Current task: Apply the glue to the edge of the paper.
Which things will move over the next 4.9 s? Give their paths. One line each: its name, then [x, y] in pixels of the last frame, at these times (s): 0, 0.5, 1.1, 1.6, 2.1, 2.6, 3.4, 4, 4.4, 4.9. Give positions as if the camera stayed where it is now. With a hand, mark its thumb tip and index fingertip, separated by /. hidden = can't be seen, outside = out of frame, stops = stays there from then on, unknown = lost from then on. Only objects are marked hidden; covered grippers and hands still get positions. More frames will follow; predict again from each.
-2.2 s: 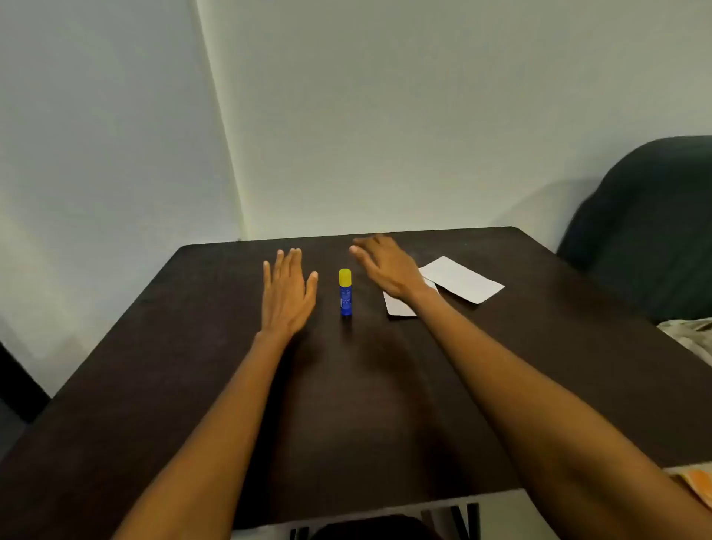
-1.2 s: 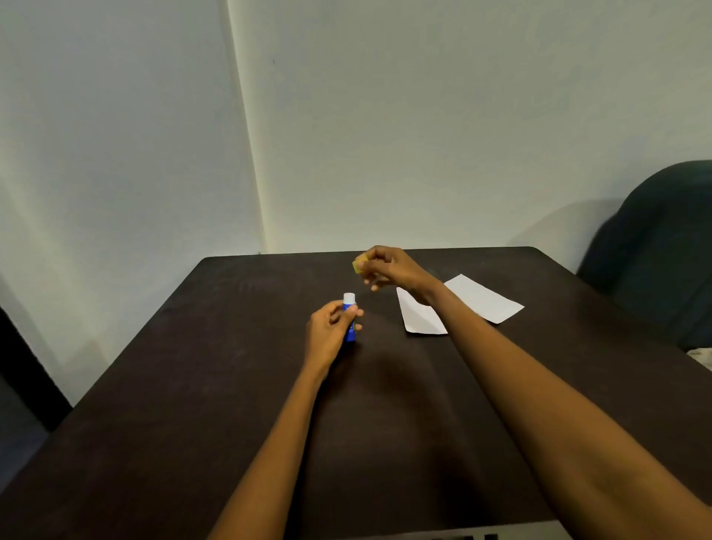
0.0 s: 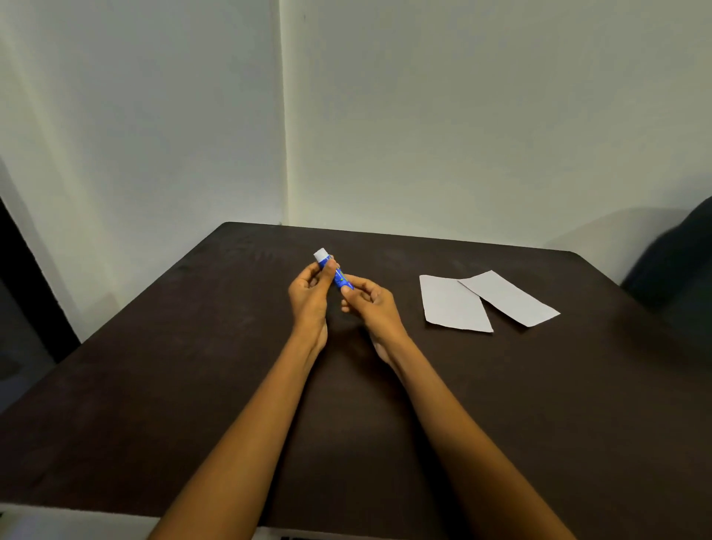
blue glue stick: [334, 271] [350, 272] [357, 275] [348, 279] [357, 279] [355, 277] [346, 277] [352, 276] [342, 276] [343, 294]
left hand: [333, 263]/[335, 260] [350, 263]/[345, 254] [359, 270]/[355, 257] [353, 272]/[347, 257] [360, 273]/[356, 261] [358, 270]/[353, 257] [351, 269]/[346, 255] [357, 269]/[354, 257] [347, 268]/[343, 259] [354, 290]/[341, 279]
right hand: [342, 291]/[340, 280] [368, 273]/[348, 288] [370, 277]/[359, 303] [361, 285]/[344, 292] [368, 279]/[358, 305] [367, 280]/[348, 296] [360, 282]/[341, 296] [364, 279]/[350, 301] [350, 285]/[330, 290] [346, 309]/[346, 302]

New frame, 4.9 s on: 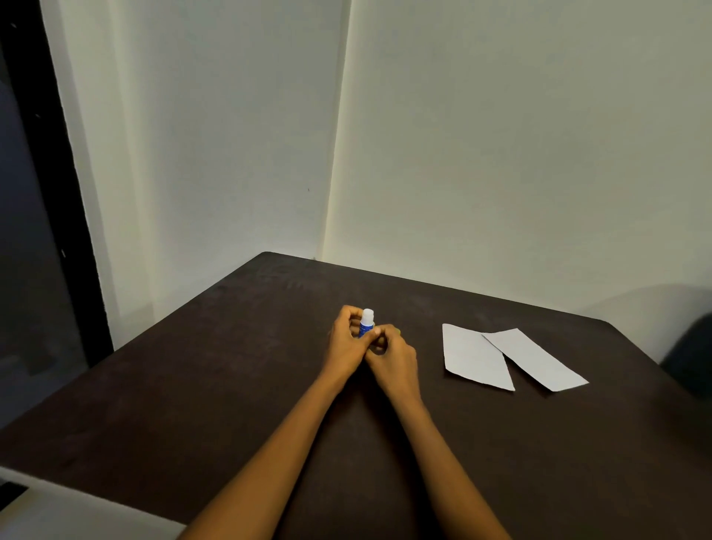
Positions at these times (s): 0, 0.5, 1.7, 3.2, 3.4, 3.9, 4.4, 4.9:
blue glue stick: [366, 330] [369, 330] [367, 337] [425, 338] [402, 332] [379, 340] [411, 338] [454, 330]
white paper sheet: [476, 357] [476, 357] [453, 380] [423, 395] [417, 395] [416, 400] [420, 396] [422, 396]
left hand: [377, 328]/[366, 316] [380, 328]/[349, 298] [437, 383]/[430, 347] [391, 387]/[380, 368] [390, 388]/[378, 368] [392, 386]/[377, 365] stops
right hand: [367, 346]/[368, 338] [368, 354]/[375, 330] [474, 365]/[483, 352] [420, 329]/[424, 326] [399, 324]/[401, 330] [372, 331]/[379, 334] [405, 332]/[413, 330] [448, 324]/[454, 322]

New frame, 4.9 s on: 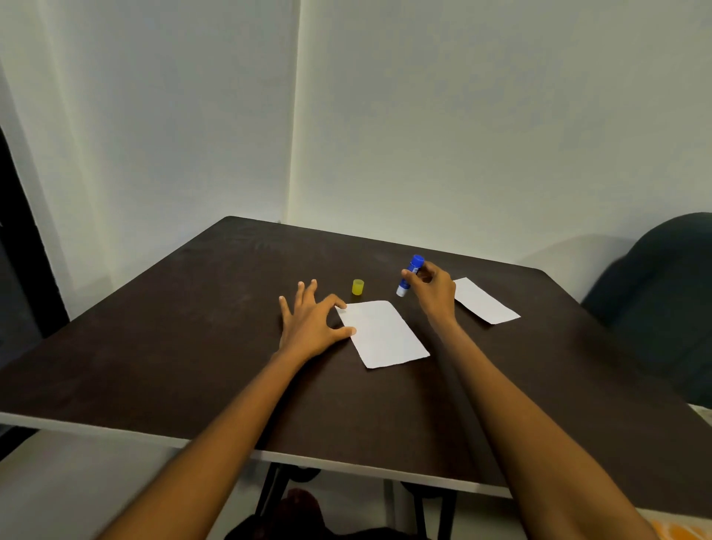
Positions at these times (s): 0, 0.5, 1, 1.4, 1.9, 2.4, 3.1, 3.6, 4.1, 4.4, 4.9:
blue glue stick: [409, 276] [396, 283] [395, 287] [408, 300] [430, 316] [445, 310] [426, 293] [415, 292] [425, 304] [434, 312] [434, 314]
left hand: [352, 327]/[344, 308] [384, 327]/[383, 308] [383, 331]/[378, 311] [386, 330]/[376, 311] [386, 330]/[371, 313] [403, 321]/[414, 316] [412, 336]/[398, 321] [401, 339]/[397, 317] [404, 337]/[392, 317] [404, 336]/[390, 316] [406, 336]/[386, 315]
right hand: [405, 272]/[410, 270] [390, 277]/[400, 274] [388, 283]/[401, 275] [401, 294]/[415, 286] [422, 308]/[434, 298] [439, 301]/[451, 297] [419, 284]/[432, 281] [407, 286]/[421, 279] [415, 300]/[429, 292] [425, 307]/[435, 298] [426, 308]/[436, 299]

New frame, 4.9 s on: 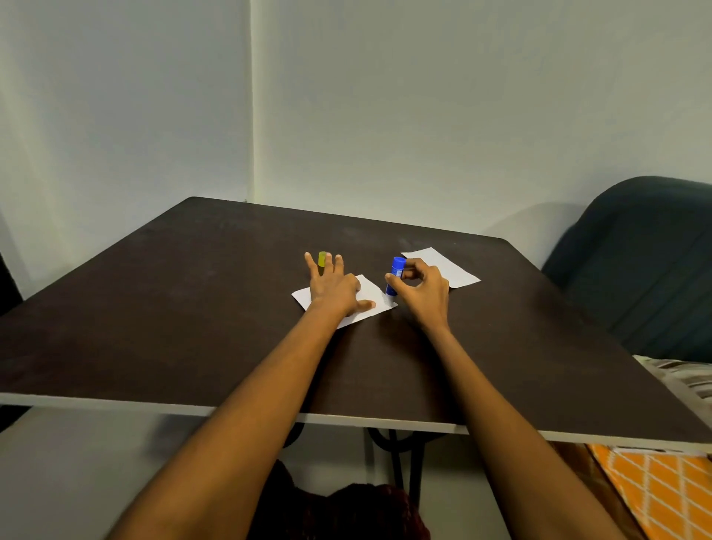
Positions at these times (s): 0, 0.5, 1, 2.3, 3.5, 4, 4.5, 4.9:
blue glue stick: [395, 278] [402, 271] [399, 254] [374, 265] [393, 293] [404, 301] [407, 283] [386, 239]
white paper sheet: [346, 302] [346, 304] [354, 306] [357, 308] [359, 307] [359, 308] [355, 307] [352, 301]
left hand: [371, 302]/[352, 284] [342, 285]/[368, 287] [377, 311]/[367, 287] [364, 312]/[358, 286] [363, 310]/[350, 286] [362, 310]/[348, 289] [367, 307]/[363, 294] [364, 238]/[372, 234]
right hand: [388, 274]/[398, 266] [395, 268]/[406, 259] [393, 250]/[405, 248] [370, 262]/[382, 257] [387, 288]/[394, 276] [397, 293]/[404, 281] [403, 278]/[409, 270] [381, 249]/[391, 251]

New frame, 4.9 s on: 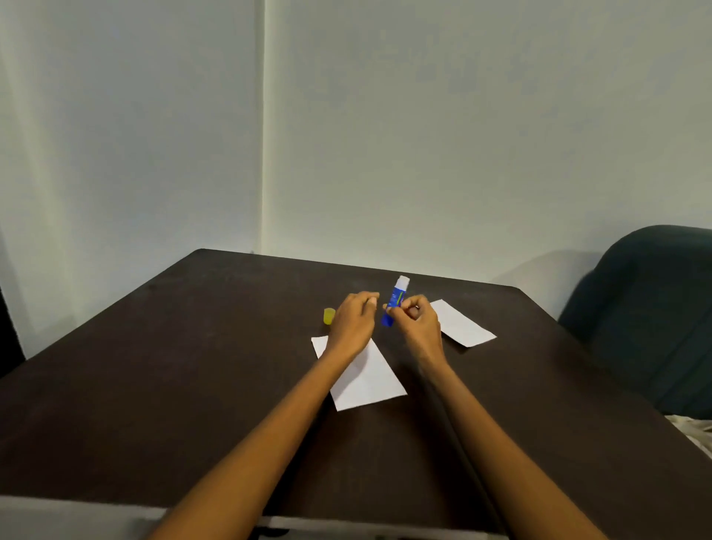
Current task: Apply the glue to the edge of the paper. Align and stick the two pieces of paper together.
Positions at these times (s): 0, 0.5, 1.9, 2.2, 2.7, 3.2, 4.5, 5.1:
blue glue stick: [395, 301] [373, 295] stops
white paper sheet: [359, 373] [359, 373] [359, 373] [359, 373] [353, 371] [333, 371] [371, 399] [356, 346]
white paper sheet: [459, 323] [459, 323] [448, 316] [444, 320] [382, 327] [372, 345] [373, 345] [401, 334]
left hand: [371, 296]/[379, 291] [358, 282]/[372, 290] [431, 326]/[422, 297] [421, 332]/[423, 305] [313, 334]/[308, 324] [330, 346]/[313, 334] [344, 343]/[340, 330] [331, 315]/[337, 321]
right hand: [389, 308]/[399, 311] [370, 307]/[370, 296] [465, 322]/[462, 312] [467, 324]/[464, 325] [405, 334]/[397, 339] [397, 339]/[389, 345] [399, 340]/[392, 350] [394, 286]/[390, 297]

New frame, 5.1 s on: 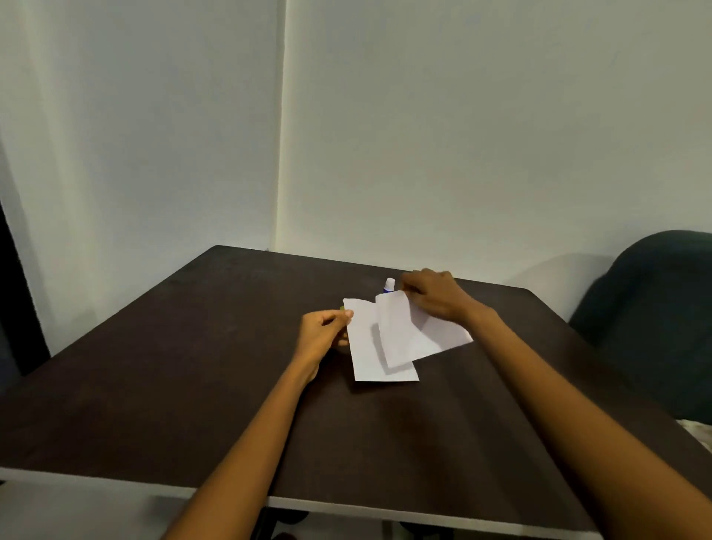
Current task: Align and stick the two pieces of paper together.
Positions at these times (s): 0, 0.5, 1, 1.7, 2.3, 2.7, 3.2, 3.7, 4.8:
white paper sheet: [373, 343] [384, 363] [374, 358] [356, 331] [384, 333] [384, 333] [381, 333] [381, 319] [373, 276]
white paper sheet: [417, 332] [379, 338] [377, 317] [392, 327] [384, 333] [384, 333] [381, 333] [381, 319] [373, 276]
left hand: [348, 313]/[354, 318] [351, 321]/[353, 318] [341, 314]/[340, 307] [346, 316]/[333, 304] [350, 318]/[351, 306] [352, 317]/[351, 307] [354, 317]/[355, 309] [351, 302]/[355, 300] [365, 310]/[365, 309]
right hand: [410, 286]/[406, 297] [363, 302]/[355, 299] [412, 325]/[407, 326] [417, 310]/[410, 311] [406, 311]/[399, 314] [404, 311]/[400, 315] [401, 314]/[399, 316] [399, 316]/[401, 334] [397, 308]/[391, 315]

